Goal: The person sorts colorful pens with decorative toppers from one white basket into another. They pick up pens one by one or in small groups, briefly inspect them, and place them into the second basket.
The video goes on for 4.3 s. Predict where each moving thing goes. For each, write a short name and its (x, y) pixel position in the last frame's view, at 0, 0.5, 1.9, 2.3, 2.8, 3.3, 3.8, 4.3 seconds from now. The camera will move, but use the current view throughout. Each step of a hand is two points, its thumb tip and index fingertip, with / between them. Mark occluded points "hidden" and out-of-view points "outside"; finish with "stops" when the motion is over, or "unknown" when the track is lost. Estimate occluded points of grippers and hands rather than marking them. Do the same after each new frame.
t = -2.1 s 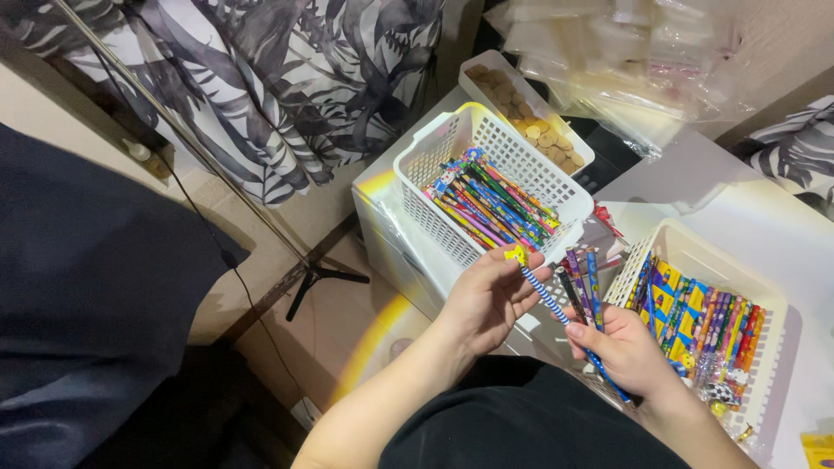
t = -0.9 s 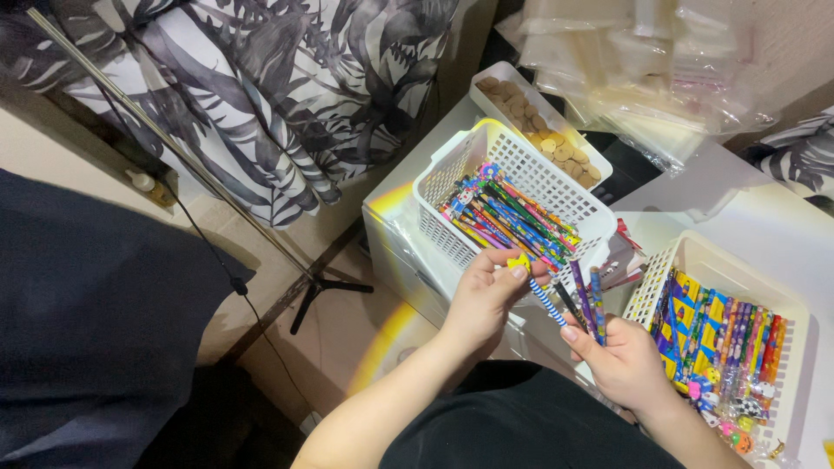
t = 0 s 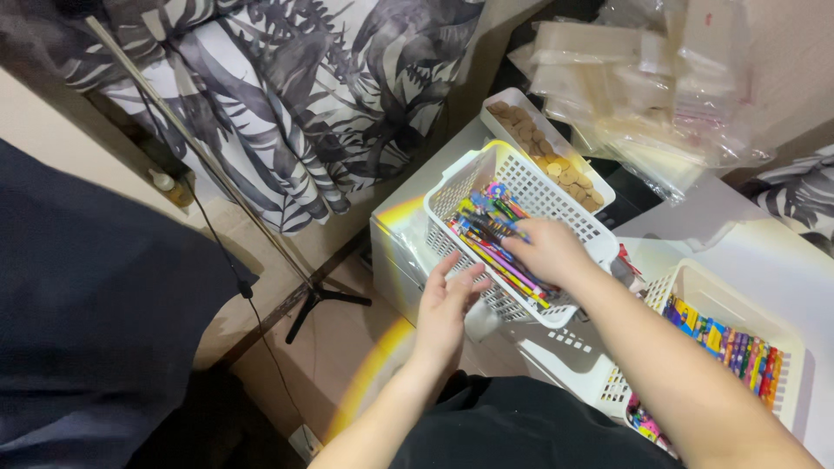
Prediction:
light blue patterned pencil: hidden hidden (653, 400) (649, 395) (631, 383) (622, 378) (605, 366) (639, 248)
purple patterned pencil: hidden hidden (655, 394) (658, 389) (635, 378) (620, 376) (603, 370) (539, 342)
black pencil with orange lettering: hidden hidden (619, 388) (618, 386) (598, 377) (582, 379) (572, 372) (516, 350)
yellow animal pencil topper: hidden hidden (704, 393) (707, 373) (682, 355) (671, 353) (644, 346) (728, 224)
left hand: (466, 277)/(454, 253) (537, 318)/(532, 286) (654, 415)/(646, 407) (657, 411)/(647, 402) (635, 400)/(627, 391) (619, 395)/(612, 385) (604, 388)/(593, 391) (461, 267)/(468, 254)
right hand: (502, 241)/(511, 235) (520, 313)/(545, 329) (728, 397)/(715, 378) (732, 381)/(725, 362) (704, 367)/(704, 354) (692, 367)/(692, 355) (653, 359)/(654, 347) (731, 231)/(743, 207)

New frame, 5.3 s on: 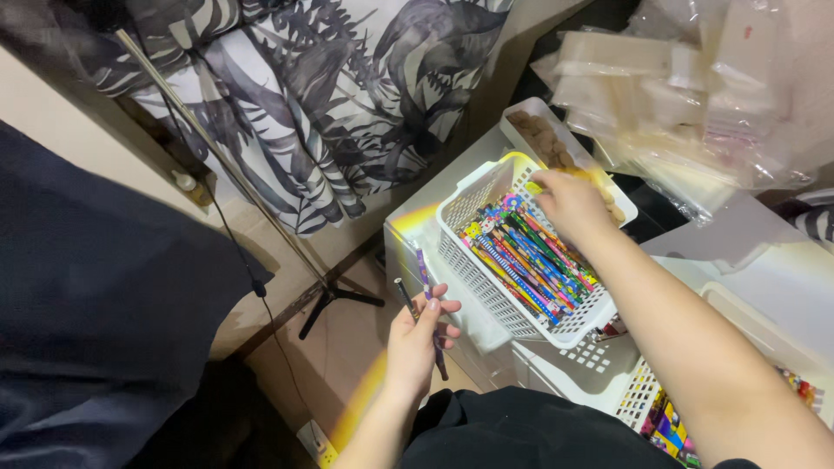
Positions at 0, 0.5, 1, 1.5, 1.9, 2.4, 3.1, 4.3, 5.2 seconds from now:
purple patterned pencil: (430, 302) (505, 316) (612, 389) (615, 399) (619, 419) (624, 421) (607, 394) (561, 231) (561, 231)
black pencil with orange lettering: (417, 319) (484, 336) (587, 381) (589, 398) (594, 406) (598, 408) (581, 388) (543, 334) (620, 399)
pink pencil topper: hidden hidden hidden (664, 452) (702, 424) (689, 405) (659, 371) (524, 194) (524, 194)
left hand: (435, 300)/(445, 289) (517, 329)/(527, 311) (616, 402)/(617, 386) (620, 414)/(619, 400) (620, 431)/(622, 420) (622, 437)/(625, 424) (606, 410)/(614, 405) (542, 340)/(565, 342) (619, 409)/(632, 394)
right hand: (540, 195)/(533, 178) (635, 248)/(639, 226) (651, 457)/(652, 440) (659, 455)/(657, 451) (708, 425)/(694, 407) (697, 403)/(686, 389) (664, 376)/(657, 358) (623, 273)/(619, 246) (643, 432)/(640, 419)

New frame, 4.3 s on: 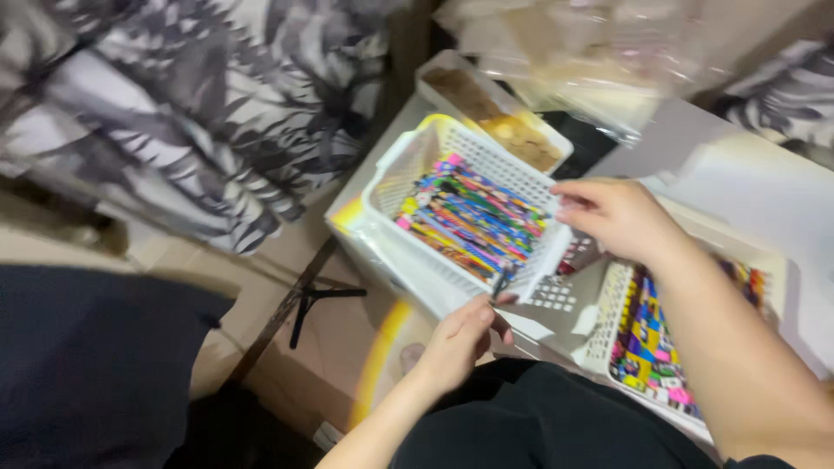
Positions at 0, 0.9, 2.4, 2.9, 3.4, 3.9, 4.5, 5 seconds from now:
black pencil with orange lettering: (493, 300) (582, 339) (600, 328) (558, 314) (524, 308) (514, 264) (504, 192) (502, 189)
white pencil topper: hidden hidden (654, 307) (604, 294) (574, 279) (542, 241) hidden hidden
blue pencil topper: hidden hidden (674, 322) (626, 307) (602, 293) (649, 249) hidden hidden
left hand: (491, 307)/(517, 301) (583, 349)/(594, 330) (569, 356)/(595, 318) (522, 351)/(552, 302) (510, 322)/(535, 304) (522, 259)/(544, 262) (502, 175)/(497, 183) (509, 176)/(499, 178)
right hand: (559, 217)/(552, 190) (615, 360)/(611, 348) (645, 321)/(655, 304) (597, 307)/(604, 293) (571, 295)/(576, 279) (628, 263)/(663, 203) (718, 321)/(736, 298) (661, 357)/(654, 340)

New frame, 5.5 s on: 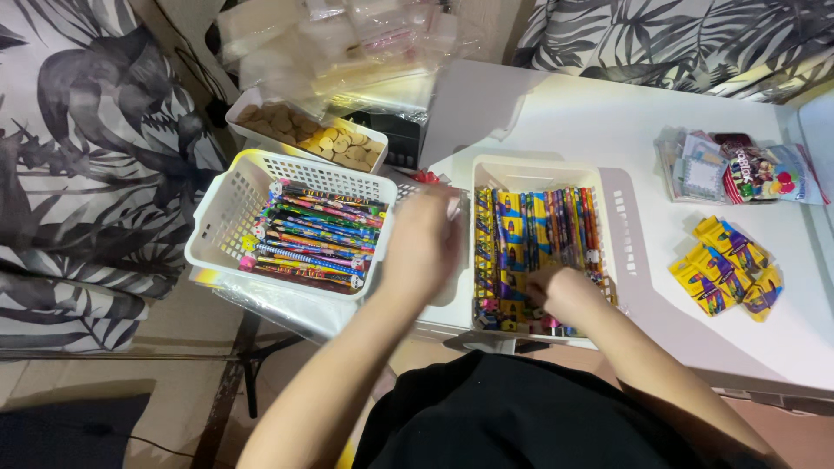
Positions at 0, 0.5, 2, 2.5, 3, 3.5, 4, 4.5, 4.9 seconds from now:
blue pencil topper: hidden (635, 313) (612, 277) (561, 271) (509, 264) (454, 258) (435, 197) (391, 200) (356, 202)
pink pencil topper: (576, 294) (626, 298) (591, 262) (531, 277) (477, 254) (429, 263) (422, 202) (362, 220) (367, 221)
yellow patterned pencil: hidden hidden (548, 306) (495, 316) (450, 307) (394, 310) (372, 213) (317, 206) (319, 208)
dark green patterned pencil: hidden hidden (535, 314) (476, 323) (420, 317) (358, 313) (265, 314) (172, 314) (233, 280)
blue pencil with white and yellow pattern: hidden hidden (519, 315) (469, 313) (416, 310) (362, 307) (174, 293) (177, 304) (236, 295)
blue pencil with orange pattern: hidden hidden (511, 316) (459, 321) (410, 310) (357, 312) (167, 293) (166, 305) (231, 298)
left hand: (455, 217)/(455, 198) (535, 242)/(506, 204) (542, 325)/(536, 338) (490, 338)/(488, 350) (440, 329)/(437, 346) (379, 333)/(376, 339) (189, 291)/(210, 286) (198, 317)/(210, 314) (254, 303)/(259, 300)
right hand: (525, 296)/(530, 295) (632, 291)/(617, 286) (603, 265)/(587, 250) (533, 281)/(516, 268) (482, 253)/(488, 251) (427, 270)/(436, 272) (414, 207)/(414, 200) (361, 214)/(368, 220) (360, 212)/(347, 213)

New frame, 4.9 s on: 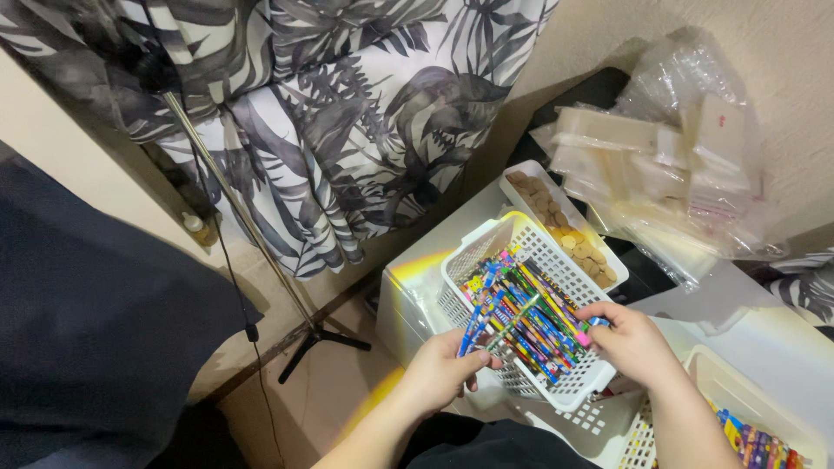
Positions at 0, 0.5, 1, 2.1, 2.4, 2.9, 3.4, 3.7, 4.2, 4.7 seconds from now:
blue pencil topper: (598, 322) (596, 347) (613, 389) (579, 339) hidden hidden hidden hidden hidden hidden
dark green patterned pencil: (502, 334) (544, 375) (560, 404) (544, 308) stops
blue pencil with white and yellow pattern: (474, 337) (519, 368) (543, 403) (418, 329) (426, 333) (555, 399) outside outside outside outside
blue pencil with orange pattern: (468, 336) (511, 364) (532, 400) (413, 323) (421, 328) (550, 382) outside outside outside outside
left hand: (487, 356)/(491, 356) (526, 392)/(526, 399) (535, 423)/(529, 421) (433, 338)/(439, 323) (439, 352)/(443, 334) (553, 410)/(554, 415) outside outside outside outside
right hand: (600, 334)/(577, 322) (597, 361)/(586, 334) (622, 398)/(613, 374) (575, 343)/(574, 339) (586, 348)/(576, 350) (763, 448)/(754, 436) (728, 459)/(727, 445) outside/(675, 456) outside outside

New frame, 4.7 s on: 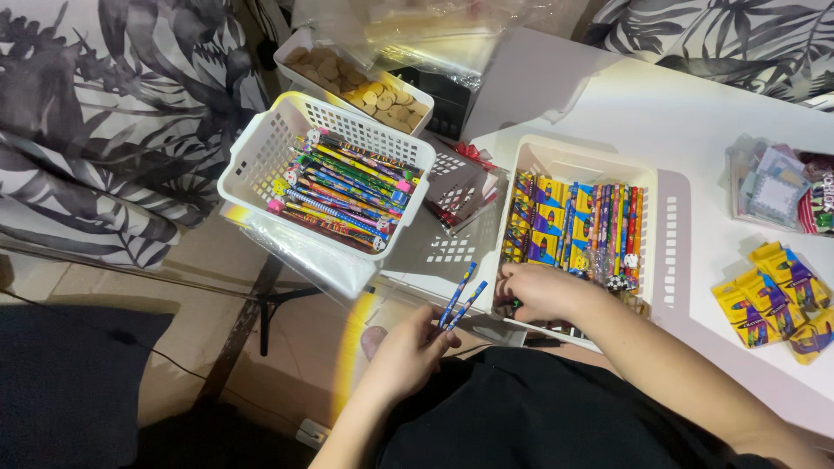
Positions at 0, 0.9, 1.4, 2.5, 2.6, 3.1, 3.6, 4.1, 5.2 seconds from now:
blue pencil with white and yellow pattern: (453, 322) (467, 311) (445, 313) (363, 169) (351, 178) hidden hidden hidden hidden
blue pencil with orange pattern: (447, 313) (455, 306) (432, 310) (188, 265) (196, 271) (265, 268) (393, 288) (451, 308) (438, 284)
white animal pencil topper: hidden (522, 279) (487, 275) (413, 179) (395, 187) hidden hidden hidden hidden
bunch of green, orange and purple pencils: (612, 229) (612, 229) (612, 229) (612, 229) (612, 229) (612, 229) (609, 210) (590, 206) (578, 202)
left hand: (452, 334)/(450, 328) (461, 329)/(462, 321) (429, 334)/(431, 331) (201, 282)/(218, 265) (210, 288)/(226, 275) (273, 287)/(287, 275) (389, 306)/(401, 297) (444, 328)/(455, 313) (433, 304)/(443, 298)
right hand: (519, 317)/(526, 310) (527, 288)/(511, 274) (488, 276)/(473, 276) (415, 188)/(414, 173) (390, 193)/(392, 182) (414, 197)/(412, 182) (592, 223)/(613, 205) (584, 225)/(581, 227) (579, 184)/(578, 179)

